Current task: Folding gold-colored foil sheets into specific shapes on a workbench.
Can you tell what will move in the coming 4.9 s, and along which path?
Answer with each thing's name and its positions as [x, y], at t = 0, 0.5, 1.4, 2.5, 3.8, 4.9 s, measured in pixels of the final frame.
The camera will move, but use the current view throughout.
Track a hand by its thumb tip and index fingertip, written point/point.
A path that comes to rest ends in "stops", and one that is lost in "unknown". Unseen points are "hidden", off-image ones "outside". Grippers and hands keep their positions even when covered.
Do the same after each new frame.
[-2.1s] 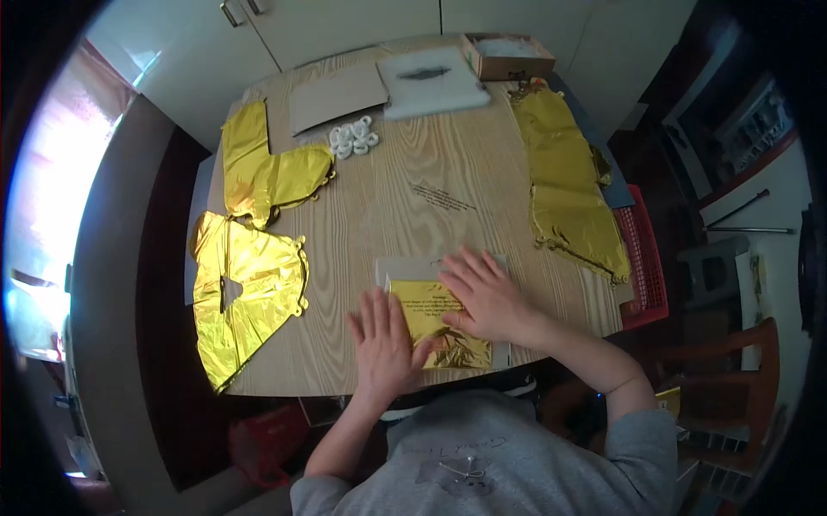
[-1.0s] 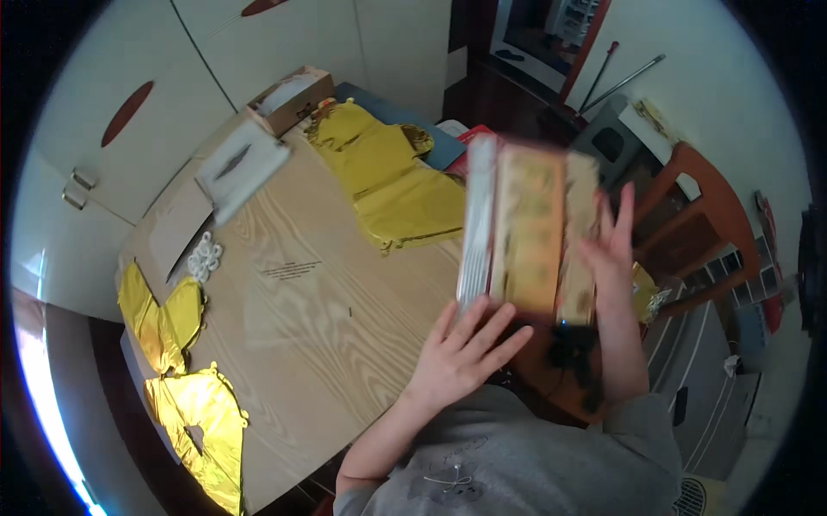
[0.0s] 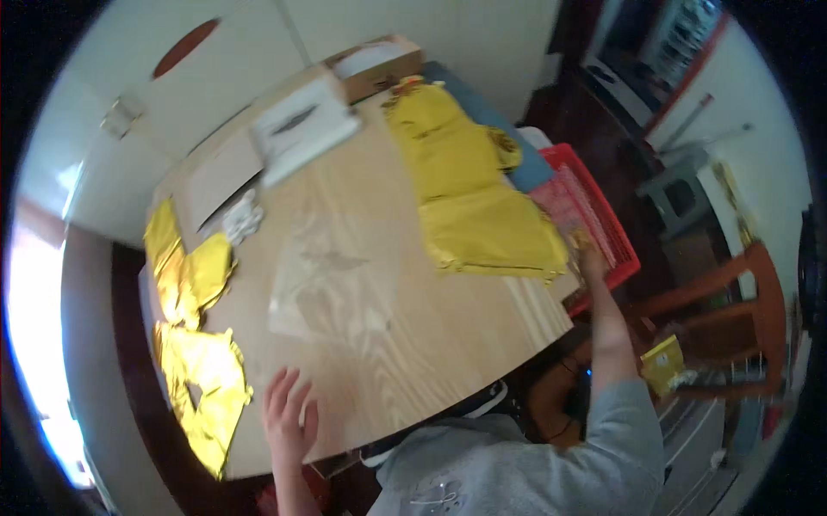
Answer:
empty clear plastic bag with printed text: [331, 284] [337, 278] [294, 129] stops
gold foil letter A balloon: [207, 387] [207, 387] [207, 387] [205, 384] [197, 389] [181, 382]
left hand: [312, 403]/[307, 384] [317, 300]/[271, 264] [261, 145]/[267, 151] [213, 356]/[199, 343] [184, 394]/[188, 395] [158, 422]/[159, 421]
right hand: [584, 255]/[583, 249] [545, 196]/[543, 174] [383, 348]/[353, 306] [283, 381]/[262, 357] [240, 384]/[228, 363] [241, 381]/[228, 358]

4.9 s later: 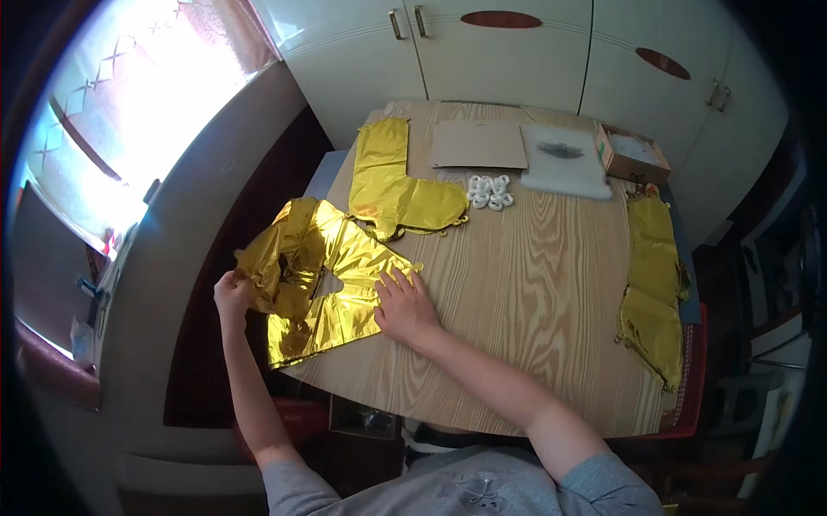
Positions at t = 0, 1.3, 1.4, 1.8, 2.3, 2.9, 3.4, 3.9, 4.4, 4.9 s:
gold foil letter A balloon: [304, 264] [449, 377] [482, 380] [505, 347] [530, 300] [549, 314] stops
left hand: [246, 275]/[247, 275] [501, 275]/[497, 286] [537, 265]/[535, 272] [522, 304]/[522, 259] [479, 367]/[489, 321] [483, 359]/[482, 308] [469, 388]/[466, 334] [616, 314]/[606, 312] [635, 299]/[624, 306] [639, 299]/[625, 301]
right hand: [378, 309]/[381, 282] [532, 324]/[521, 306] [547, 331]/[547, 307] [528, 328]/[548, 291] [577, 259]/[577, 244] [622, 334]/[634, 297] [630, 317]/[630, 309] [641, 309]/[638, 307] [630, 322]/[641, 305] [647, 311]/[644, 308]

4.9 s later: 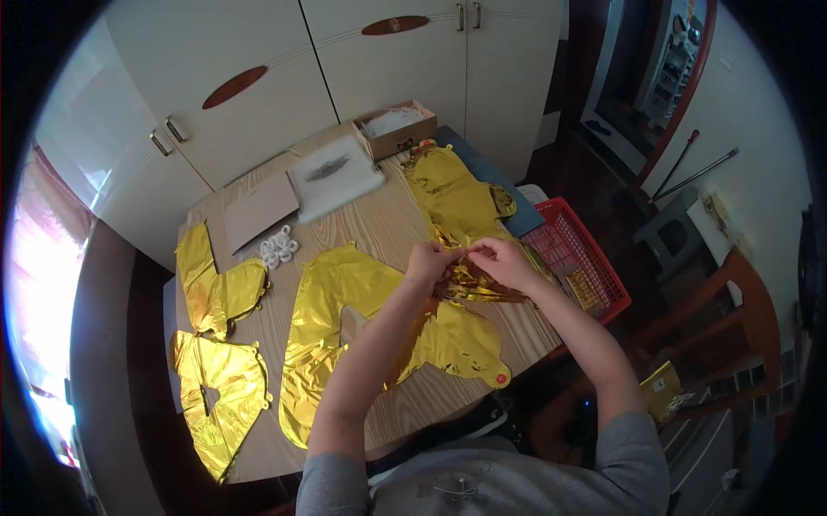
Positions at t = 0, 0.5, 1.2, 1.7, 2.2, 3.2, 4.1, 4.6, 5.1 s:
wide gold foil balloon: [473, 226] [472, 223] [485, 224] [554, 135] [530, 108] [381, 327] [378, 340] [375, 334] [380, 340]
left hand: [461, 247]/[448, 259] [461, 247]/[448, 259] [470, 267]/[469, 250] [468, 276]/[466, 247] [474, 284]/[471, 247] [336, 333]/[311, 298] [317, 274]/[315, 272] [304, 273]/[304, 265] [315, 285]/[311, 274]
right hand: [471, 254]/[471, 251] [451, 241]/[456, 240] [476, 207]/[477, 209] [593, 117]/[590, 114] [596, 45]/[595, 42] [351, 391]/[349, 387] [442, 363]/[436, 334] [430, 381]/[428, 348] [438, 393]/[434, 373]

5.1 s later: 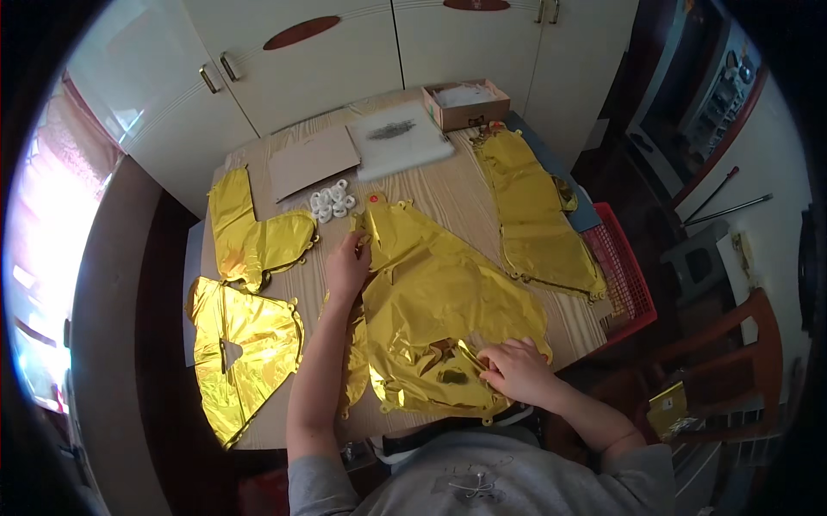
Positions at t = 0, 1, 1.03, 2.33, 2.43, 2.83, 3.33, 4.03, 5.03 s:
left hand: [366, 246]/[363, 235] [378, 250]/[364, 227] [384, 254]/[370, 228] [409, 291]/[393, 250] [409, 291]/[393, 249] [407, 297]/[392, 254] unknown
right hand: [484, 376]/[484, 355] [476, 335]/[467, 312] [471, 327]/[462, 305] [418, 227]/[413, 209] [417, 227]/[413, 209] [414, 233]/[408, 213] [415, 242]/[412, 217] [414, 248]/[411, 225] [317, 248]/[319, 246]

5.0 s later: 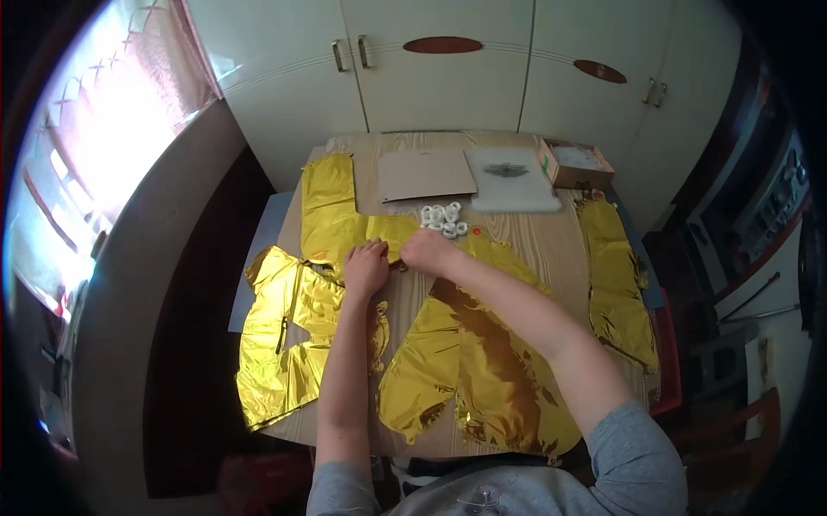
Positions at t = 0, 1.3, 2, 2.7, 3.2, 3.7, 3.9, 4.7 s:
gold foil letter L balloon: [340, 226] [338, 227] [331, 228] [324, 200] [284, 148] [363, 188] [424, 241] [573, 380]
left hand: [384, 253]/[386, 248] [370, 236]/[367, 242] [378, 246]/[376, 239] [300, 196]/[299, 197] [258, 126]/[254, 127] [274, 152]/[288, 158] [301, 202]/[316, 196] [571, 431]/[590, 415]
right hand: [413, 258]/[414, 257] [410, 255]/[410, 253] [388, 233]/[391, 228] [382, 266]/[376, 249] [378, 266]/[369, 248] [409, 244]/[384, 245] [505, 242]/[461, 230] [542, 286]/[518, 295]

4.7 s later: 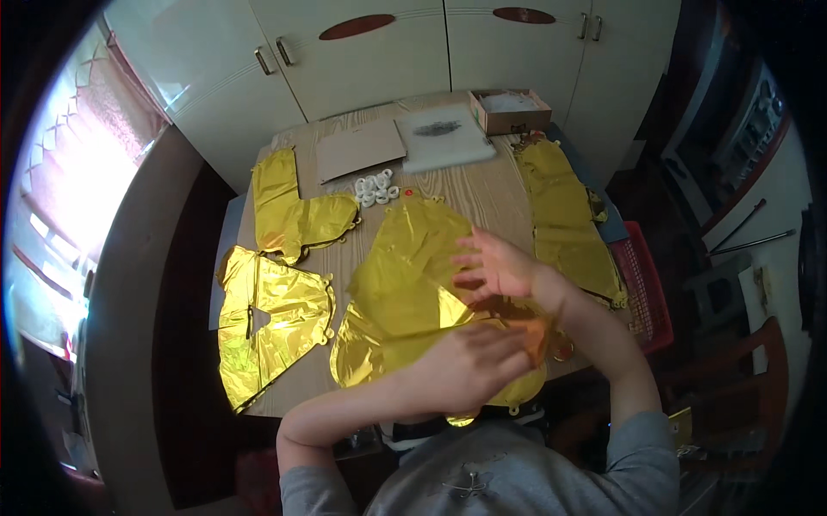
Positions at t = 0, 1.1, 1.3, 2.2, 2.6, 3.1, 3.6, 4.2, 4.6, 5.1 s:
gold foil letter L balloon: [433, 310] [452, 330] [450, 330] [462, 315] [464, 300] stops
left hand: [504, 376]/[521, 357] [517, 434]/[523, 420] [519, 433]/[527, 418] [477, 317]/[471, 291] [438, 268]/[428, 229] stops
right hand: [469, 232]/[456, 246] [410, 268]/[408, 249] [408, 264]/[404, 247] [426, 212]/[421, 203] [441, 193]/[439, 190] [439, 199]/[444, 197] [439, 197]/[445, 195] [441, 190]/[445, 193] [439, 197]/[445, 193] [446, 320]/[437, 296]

